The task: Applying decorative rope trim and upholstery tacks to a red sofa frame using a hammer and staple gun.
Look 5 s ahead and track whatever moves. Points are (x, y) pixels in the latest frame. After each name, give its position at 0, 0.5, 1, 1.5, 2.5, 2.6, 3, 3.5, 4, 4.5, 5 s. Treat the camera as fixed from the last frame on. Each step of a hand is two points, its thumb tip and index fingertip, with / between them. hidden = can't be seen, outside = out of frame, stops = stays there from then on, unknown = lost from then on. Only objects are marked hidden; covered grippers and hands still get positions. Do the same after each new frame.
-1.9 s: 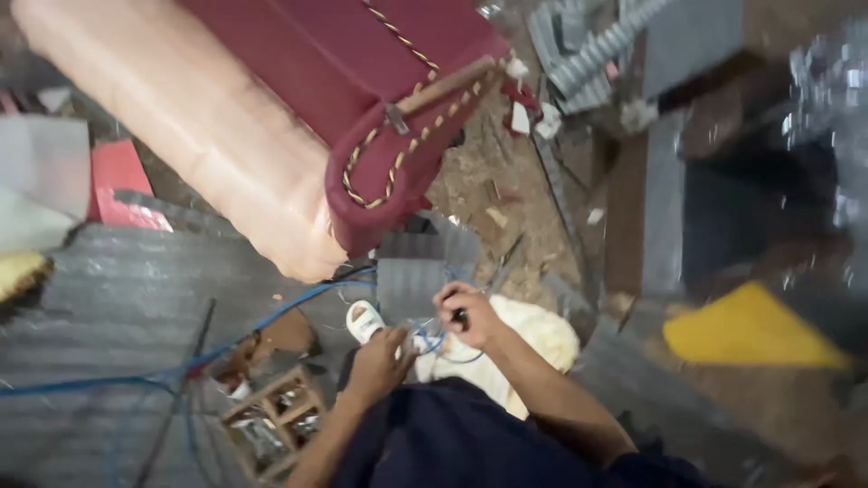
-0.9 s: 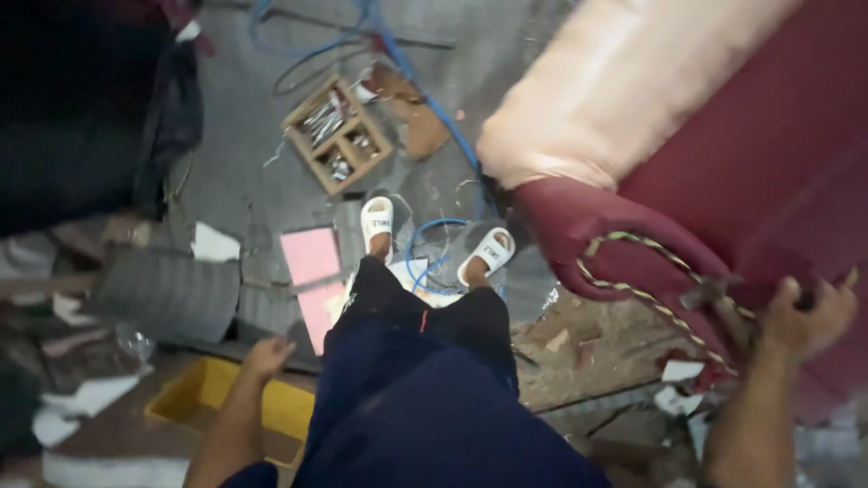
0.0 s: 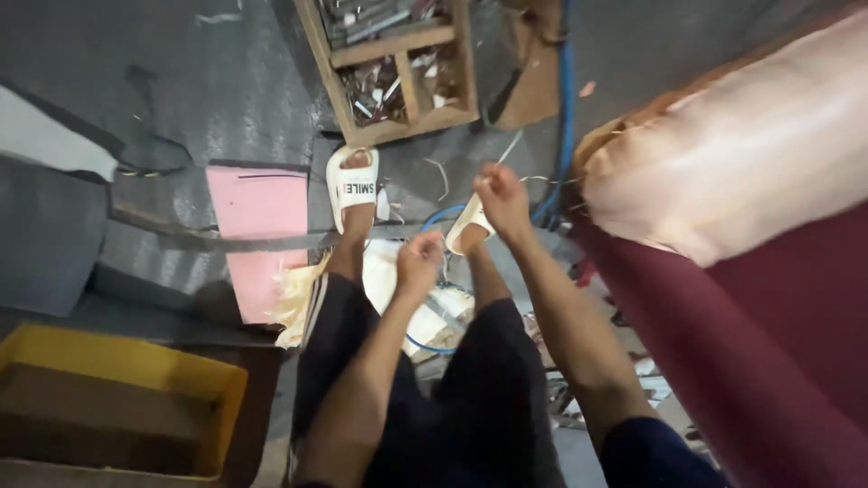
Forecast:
handful of nails: hidden hidden hidden hidden hidden hidden hidden (409, 200) (385, 200) hidden hidden
left hand: (439, 246)/(440, 239) (472, 258)/(469, 258) (464, 227)/(460, 213) (470, 232)/(466, 217) (471, 239)/(465, 221) (468, 243)/(466, 225) (462, 227)/(458, 210) (395, 174)/(420, 168) (377, 177)/(388, 176) (404, 194)/(419, 186) (407, 194)/(420, 185)
right hand: (477, 185)/(482, 176) (437, 49)/(453, 56) (443, 75)/(442, 72) (427, 88)/(432, 84) (445, 85)/(435, 68) (443, 83)/(443, 75) (433, 73)/(442, 69) (404, 214)/(411, 217) (399, 199)/(399, 186) (436, 88)/(440, 86) (441, 93)/(450, 93)

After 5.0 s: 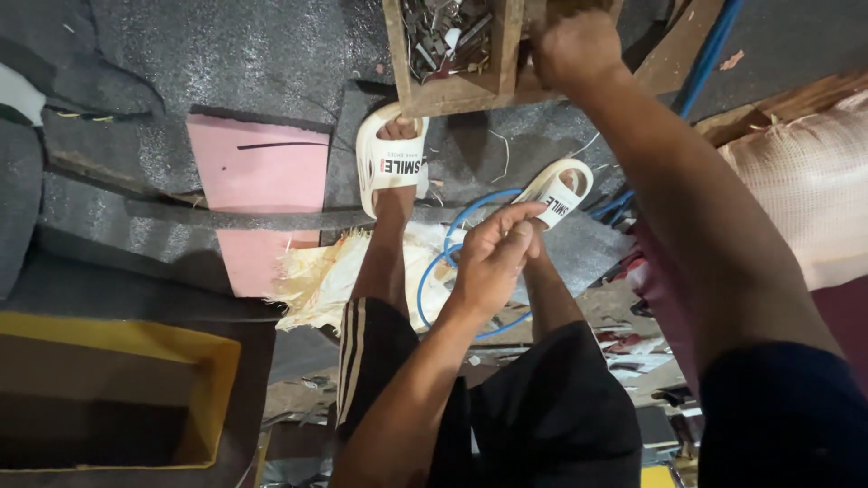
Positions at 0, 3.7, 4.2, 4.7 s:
white string scrap: hidden hidden (528, 133) outside
left hand: (529, 227)/(544, 212) (555, 266)/(556, 273) (464, 218)/(486, 218) outside

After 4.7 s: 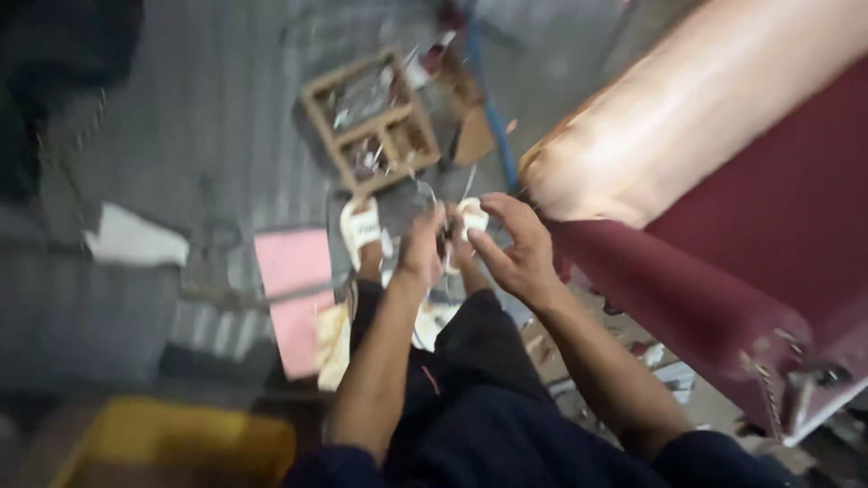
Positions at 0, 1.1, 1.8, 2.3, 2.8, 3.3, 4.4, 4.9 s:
handful of nails: (443, 241) (664, 378) hidden hidden (841, 319) stops
white string scrap: (429, 201) outside outside hidden hidden hidden hidden hidden
round black plastic sofa foot: hidden hidden hidden hidden hidden hidden (844, 378) outside
left hand: (437, 215)/(452, 230) (731, 407)/(721, 415) (867, 380)/(862, 386) outside outside (855, 378)/(848, 360) (823, 451)/(821, 454) outside
right hand: (468, 239)/(477, 208) outside outside (865, 429)/(863, 417) outside (852, 411)/(846, 394) (836, 384)/(845, 370) outside

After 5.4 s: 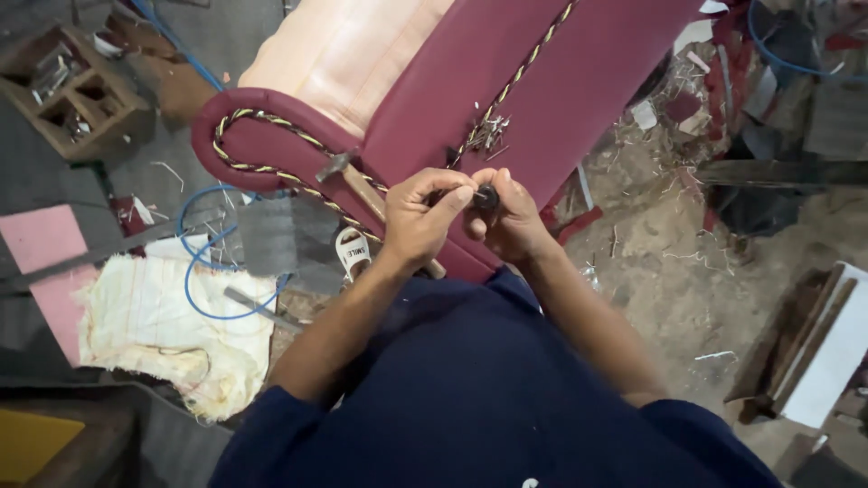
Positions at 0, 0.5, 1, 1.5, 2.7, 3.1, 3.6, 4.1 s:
wooden-handled hammer: (376, 203) (376, 203) (376, 203) (379, 209) (554, 347) (476, 337) (477, 319) (484, 327)
round black plastic sofa foot: (484, 198) (484, 203) (456, 209) (368, 215) (526, 274) (518, 281) stops
left hand: (462, 191)/(464, 185) (468, 205)/(471, 203) (454, 212)/(447, 200) (359, 213)/(364, 205) (525, 258)/(527, 257) (514, 281)/(509, 274) stops
right hand: (509, 169)/(476, 188) (510, 170)/(475, 186) (463, 188)/(439, 207) (401, 233)/(411, 214) (528, 354)/(531, 356) (477, 359)/(475, 354) (496, 346)/(477, 343) (497, 351)/(483, 348)

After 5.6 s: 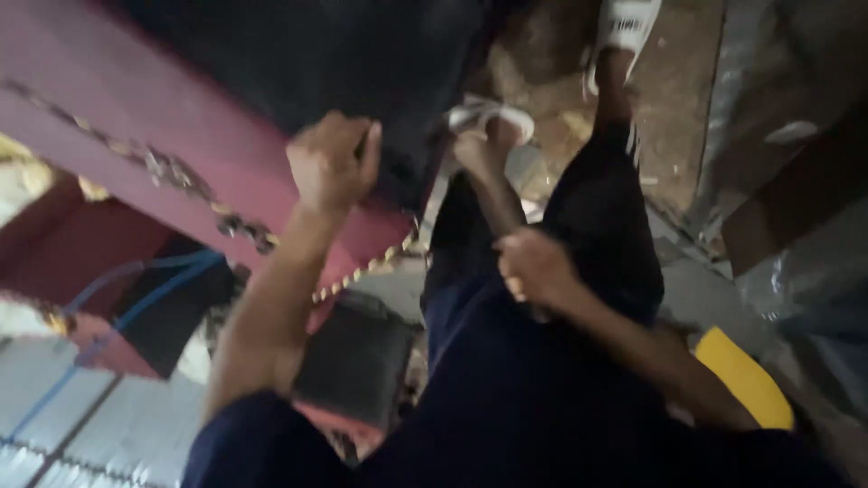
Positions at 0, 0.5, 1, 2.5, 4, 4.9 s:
wooden-handled hammer: (498, 203) (583, 195) (501, 197) (495, 193) (268, 257) (160, 286)
round black plastic sofa foot: (225, 225) (225, 225) (225, 225) (225, 225) (225, 225) (237, 258)
left hand: (377, 119)/(370, 122) (372, 124)/(364, 126) (371, 122)/(362, 124) (368, 120)/(361, 122) (449, 263)/(446, 237) (293, 367)/(290, 357)
right hand: (535, 237)/(521, 255) (524, 239)/(522, 258) (509, 256)/(506, 271) (501, 243)/(511, 228) (378, 216)/(364, 170) (232, 291)/(210, 278)

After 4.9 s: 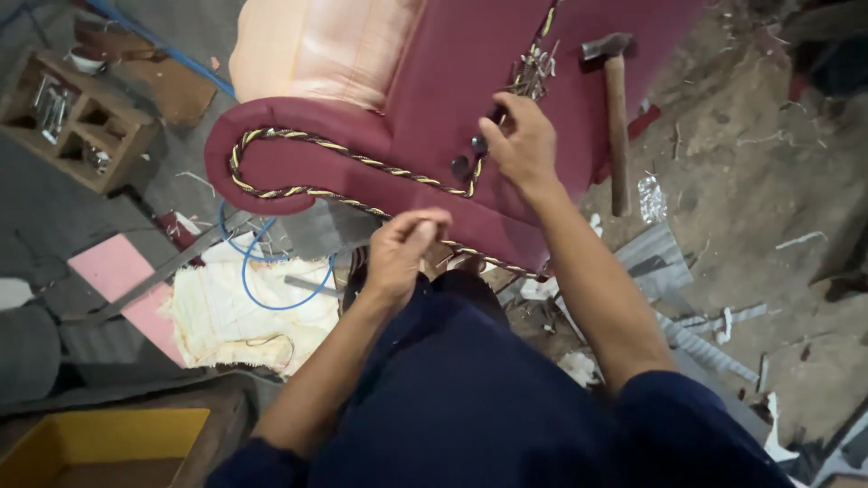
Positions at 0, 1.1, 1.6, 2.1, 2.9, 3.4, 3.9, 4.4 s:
wooden-handled hammer: (617, 122) (658, 152) (650, 185) (534, 251) (492, 212) (493, 210) (502, 214) (504, 222)
round black plastic sofa foot: (496, 117) (585, 258) (649, 287) (533, 188) (480, 178) (476, 179) (470, 180) (467, 180)
left hand: (427, 224)/(433, 214) (589, 267)/(611, 255) (657, 290)/(669, 281) (536, 191)/(535, 190) (483, 182)/(481, 180) (479, 180)/(477, 179) (472, 180)/(469, 178) (468, 178)/(466, 177)
right hand: (485, 124)/(498, 100) (595, 212)/(618, 207) (625, 249)/(623, 233) (524, 262)/(521, 262) (490, 222)/(484, 221) (494, 216)/(484, 218) (504, 218)/(493, 220) (500, 221)/(493, 220)

